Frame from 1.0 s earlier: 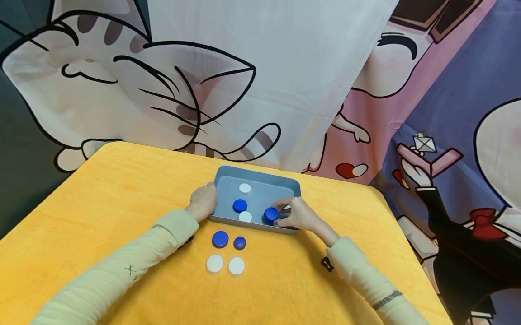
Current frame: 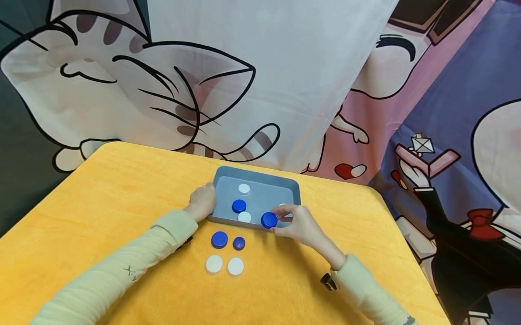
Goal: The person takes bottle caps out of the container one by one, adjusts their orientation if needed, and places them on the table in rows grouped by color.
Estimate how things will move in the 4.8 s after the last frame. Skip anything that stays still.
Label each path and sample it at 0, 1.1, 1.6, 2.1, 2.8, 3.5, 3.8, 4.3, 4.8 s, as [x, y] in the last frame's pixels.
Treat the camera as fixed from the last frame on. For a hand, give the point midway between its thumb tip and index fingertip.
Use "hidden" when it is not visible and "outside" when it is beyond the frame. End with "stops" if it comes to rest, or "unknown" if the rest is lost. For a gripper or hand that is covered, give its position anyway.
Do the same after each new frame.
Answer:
blue bottle cap: [269, 219] [258, 242] [256, 245] stops
right hand: [270, 223] [259, 248] [257, 249] [256, 249] [257, 249] [256, 244] [259, 236] [267, 220] [277, 209]

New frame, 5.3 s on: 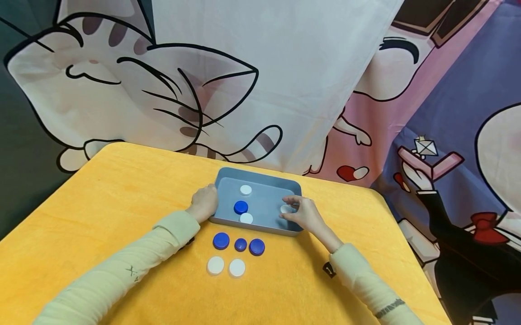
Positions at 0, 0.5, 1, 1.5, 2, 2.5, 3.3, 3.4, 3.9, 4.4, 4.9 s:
white bottle cap: [286, 209] [286, 209] [286, 209] [285, 210] [285, 209] [283, 209] [280, 212] [278, 215] [272, 228] [265, 243] [260, 260]
right hand: [281, 209] [280, 209] [283, 211] [283, 213] [282, 212] [280, 212] [277, 215] [275, 218] [269, 233] [261, 248] [256, 264]

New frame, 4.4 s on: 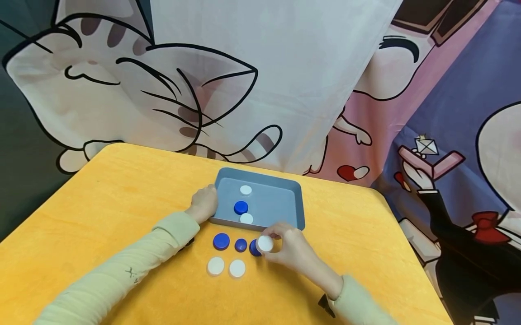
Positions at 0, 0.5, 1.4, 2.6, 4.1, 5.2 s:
white bottle cap: [265, 244] [260, 260] [256, 274] stops
right hand: [261, 248] [256, 265] [252, 280] [255, 244] [241, 198] [239, 207]

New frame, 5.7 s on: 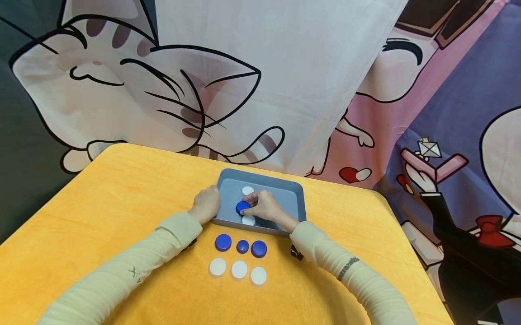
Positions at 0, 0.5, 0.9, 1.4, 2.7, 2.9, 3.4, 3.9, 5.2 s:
blue bottle cap: [243, 208] [243, 207] [246, 205] [257, 208] [271, 235] [274, 241] [280, 249] stops
right hand: [240, 208] [241, 207] [244, 206] [254, 209] [269, 238] [271, 244] [276, 252] stops

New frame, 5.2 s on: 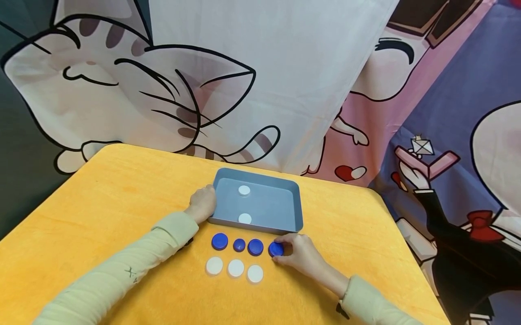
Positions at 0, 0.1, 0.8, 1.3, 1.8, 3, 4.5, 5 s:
right hand: [272, 252] [272, 251] [274, 240] [272, 219] [262, 199] [244, 173] [243, 192] [243, 193]

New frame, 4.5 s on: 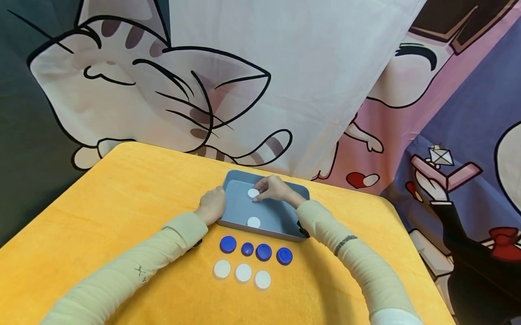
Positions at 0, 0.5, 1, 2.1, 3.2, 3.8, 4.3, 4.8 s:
white bottle cap: [253, 192] [253, 193] [252, 193] [265, 185] [284, 236] [285, 262] [283, 279] [284, 280]
right hand: [253, 195] [253, 195] [252, 196] [265, 189] [284, 241] [285, 268] [283, 285] [283, 287]

